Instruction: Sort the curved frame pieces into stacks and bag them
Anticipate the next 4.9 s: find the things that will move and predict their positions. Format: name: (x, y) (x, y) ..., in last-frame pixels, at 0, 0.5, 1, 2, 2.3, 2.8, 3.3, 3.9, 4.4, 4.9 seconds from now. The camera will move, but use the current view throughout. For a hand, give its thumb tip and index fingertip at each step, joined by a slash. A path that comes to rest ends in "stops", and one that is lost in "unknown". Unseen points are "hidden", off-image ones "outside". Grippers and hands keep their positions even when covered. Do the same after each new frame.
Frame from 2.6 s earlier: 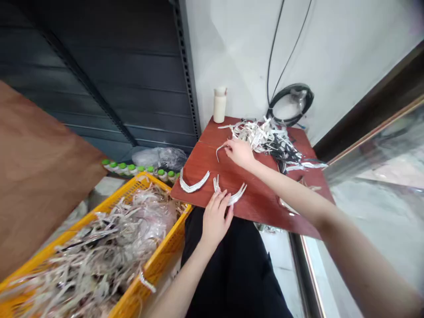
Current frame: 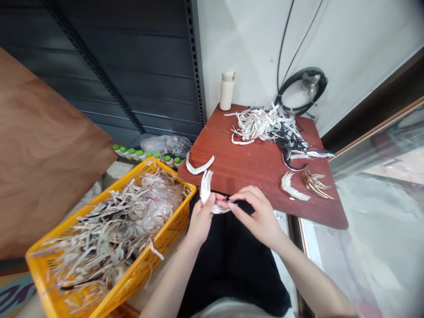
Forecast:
stack of white curved frame pieces: (209, 200) (212, 207) (213, 206) (217, 209) (217, 213) (222, 214) (222, 210) (234, 209) (242, 219) (233, 219)
left hand: (214, 195)/(223, 199) (214, 216)/(218, 217) (212, 213)/(212, 213) (213, 220)/(214, 221) (209, 220)/(211, 216) (218, 222)/(216, 226) (216, 210)/(212, 219) (225, 208)/(224, 217) (236, 222)/(239, 224) (231, 229)/(234, 233)
right hand: (230, 206)/(228, 199) (220, 207)/(220, 212) (224, 209)/(226, 205) (228, 207)/(229, 207) (228, 210)/(230, 207) (235, 204)/(236, 207) (305, 238)/(305, 244) (279, 230)/(273, 235) (247, 215)/(244, 213) (226, 219)/(226, 214)

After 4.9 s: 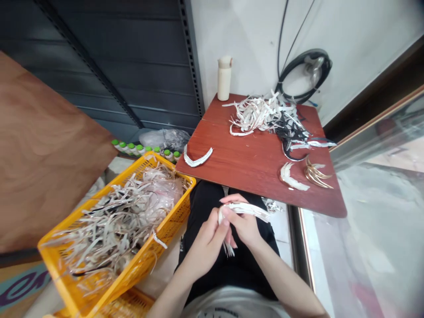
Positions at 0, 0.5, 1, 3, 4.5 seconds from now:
stack of white curved frame pieces: (231, 209) (207, 222) (192, 224) (213, 208) (217, 214)
clear zip bag: hidden hidden hidden (186, 217) (203, 215)
left hand: (228, 218)/(232, 222) (207, 229)/(211, 233) (189, 231)/(190, 240) (167, 217)/(171, 212) (198, 217)/(197, 212)
right hand: (223, 209)/(223, 204) (204, 240)/(201, 219) (190, 215)/(194, 225) (214, 204)/(209, 213) (214, 218)/(212, 223)

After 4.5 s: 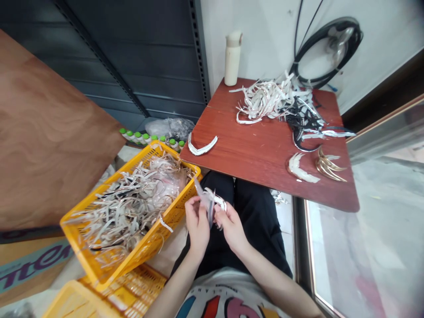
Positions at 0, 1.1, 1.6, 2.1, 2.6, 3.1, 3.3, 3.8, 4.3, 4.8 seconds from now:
stack of white curved frame pieces: (220, 202) (238, 196) (221, 201) (221, 200) (224, 197) (225, 198) (225, 198) (225, 198) (225, 198) (221, 203)
clear zip bag: (206, 202) hidden (209, 207) (211, 205) (216, 212) (216, 217) (216, 217) (217, 217) (216, 215) (210, 203)
right hand: (217, 206)/(215, 211) (235, 203)/(230, 209) (214, 210)/(214, 208) (216, 208)/(214, 206) (220, 209)/(217, 207) (221, 210)/(217, 209) (221, 210)/(217, 209) (222, 208)/(217, 207) (220, 207)/(218, 206) (215, 213)/(216, 210)

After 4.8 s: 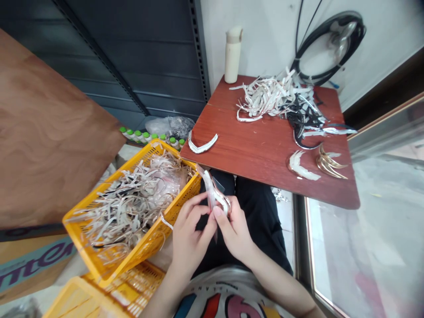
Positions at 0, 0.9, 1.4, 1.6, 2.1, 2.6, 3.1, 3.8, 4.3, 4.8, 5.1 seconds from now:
stack of white curved frame pieces: (221, 200) (224, 199) (227, 194) (227, 194) (215, 197) (213, 198) (211, 199) (210, 202) (207, 203) stops
clear zip bag: (211, 200) (208, 204) (210, 199) (210, 195) (207, 193) (207, 190) (207, 191) (208, 193) (208, 197) stops
left hand: (211, 215)/(212, 215) (212, 215)/(214, 214) (201, 209)/(206, 210) (210, 212)/(219, 201) (217, 209)/(215, 199) (212, 208)/(215, 201) (212, 209)/(214, 204) (209, 209)/(214, 206) (210, 210)/(213, 206) stops
right hand: (216, 210)/(216, 207) (219, 208)/(219, 209) (224, 200)/(225, 205) (224, 199)/(225, 203) (216, 211)/(213, 205) (213, 214)/(211, 201) (214, 214)/(211, 200) (213, 217)/(209, 203) (211, 217)/(207, 203) (211, 218)/(206, 205) (213, 218)/(205, 208)

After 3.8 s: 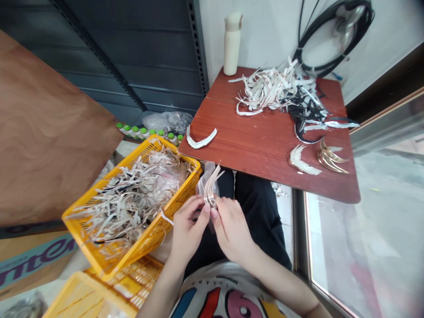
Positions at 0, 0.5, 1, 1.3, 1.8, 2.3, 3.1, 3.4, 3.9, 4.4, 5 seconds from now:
stack of white curved frame pieces: (209, 198) (206, 198) (205, 200) (206, 201) (214, 196) (230, 218) (250, 201) (250, 204) (257, 205) (245, 203) (223, 205)
clear zip bag: (207, 189) (207, 192) (207, 194) (206, 195) (206, 200) (212, 182) (227, 190) (233, 195) (239, 201) (220, 200) (206, 206)
left hand: (208, 205)/(213, 202) (209, 206)/(212, 202) (208, 205)/(212, 203) (207, 206)/(211, 205) (200, 203)/(210, 201) (219, 200)/(210, 195) (229, 210)/(240, 192) (237, 214)/(247, 197) (256, 233)/(265, 216) (248, 245)/(264, 225) (211, 205)/(214, 189)
right hand: (213, 212)/(208, 199) (211, 213)/(206, 199) (210, 214)/(206, 200) (212, 214)/(204, 203) (214, 213)/(211, 208) unknown

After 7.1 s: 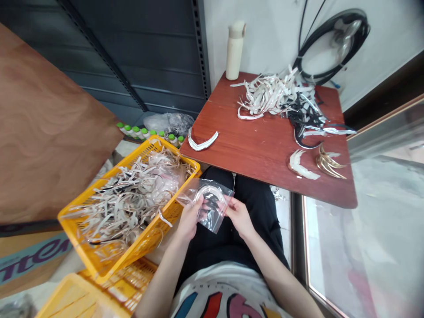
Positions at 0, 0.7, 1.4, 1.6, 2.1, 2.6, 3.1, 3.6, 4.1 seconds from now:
stack of white curved frame pieces: (210, 190) (208, 188) (198, 186) (201, 185) (194, 195) (191, 208) (202, 210) (206, 214) (187, 205)
clear zip bag: (206, 203) (205, 202) (200, 196) (206, 199) (208, 201) (207, 211) (209, 198) (204, 200) (182, 194)
left hand: (204, 197)/(206, 201) (202, 199)/(205, 201) (208, 205)/(203, 191) (213, 207)/(212, 195) (224, 211)/(229, 214) (195, 193)/(202, 181) (188, 181)/(195, 182) (181, 183)/(182, 190) (143, 196)/(146, 207)
right hand: (219, 204)/(218, 196) (225, 202)/(226, 193) (214, 200)/(214, 193) (215, 198)/(214, 191) (222, 189)/(223, 189) (209, 193)/(206, 197) (195, 185)/(198, 186) (187, 183)/(191, 186) (225, 172)/(225, 174)

